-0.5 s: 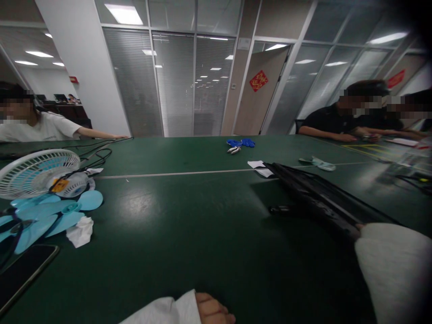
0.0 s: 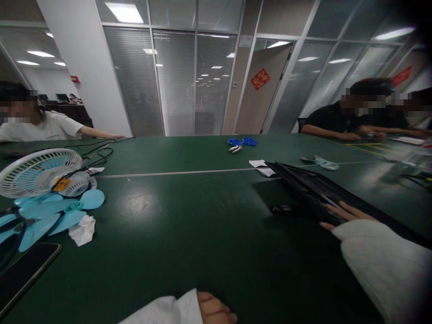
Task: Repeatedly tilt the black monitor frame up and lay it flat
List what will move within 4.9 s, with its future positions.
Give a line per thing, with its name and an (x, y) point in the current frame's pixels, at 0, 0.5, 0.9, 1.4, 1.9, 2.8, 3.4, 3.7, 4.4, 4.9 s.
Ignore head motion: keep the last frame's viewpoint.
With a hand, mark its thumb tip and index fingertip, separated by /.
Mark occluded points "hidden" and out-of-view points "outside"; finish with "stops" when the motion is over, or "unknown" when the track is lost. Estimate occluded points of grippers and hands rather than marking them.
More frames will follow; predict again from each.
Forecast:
black LG monitor frame with back shell: hidden (338, 201) (313, 203) (246, 199) (201, 216) (200, 223) (200, 224) (200, 224) (200, 227) (201, 229)

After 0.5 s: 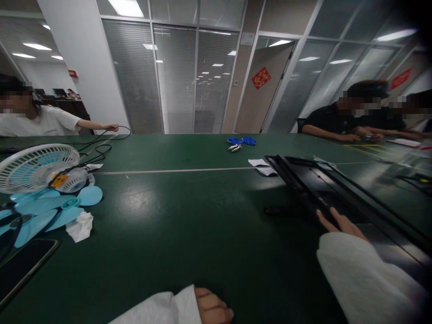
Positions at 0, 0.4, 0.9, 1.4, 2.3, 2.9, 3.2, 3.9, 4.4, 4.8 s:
black LG monitor frame with back shell: (334, 200) (310, 202) (243, 197) (198, 213) (198, 220) (197, 221) (197, 221) (197, 223) stops
right hand: (329, 231)/(320, 215) (303, 230)/(288, 213) (247, 228)/(227, 215) (220, 256)/(202, 249) (232, 251)/(221, 231) (238, 260)/(228, 240) (239, 265)/(228, 240) (239, 270)/(227, 244) (240, 271)/(226, 244) (236, 272)/(225, 244)

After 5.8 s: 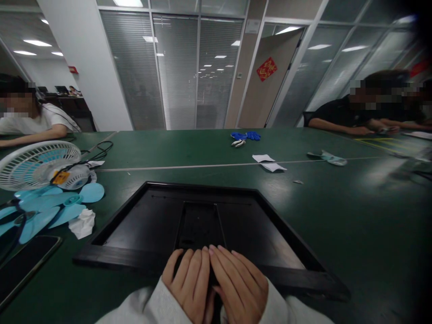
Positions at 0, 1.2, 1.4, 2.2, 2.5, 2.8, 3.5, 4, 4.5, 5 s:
left hand: (212, 283)/(212, 253) (196, 288)/(214, 271) (195, 292)/(214, 273) (198, 291)/(217, 272) (198, 290)/(216, 271) stops

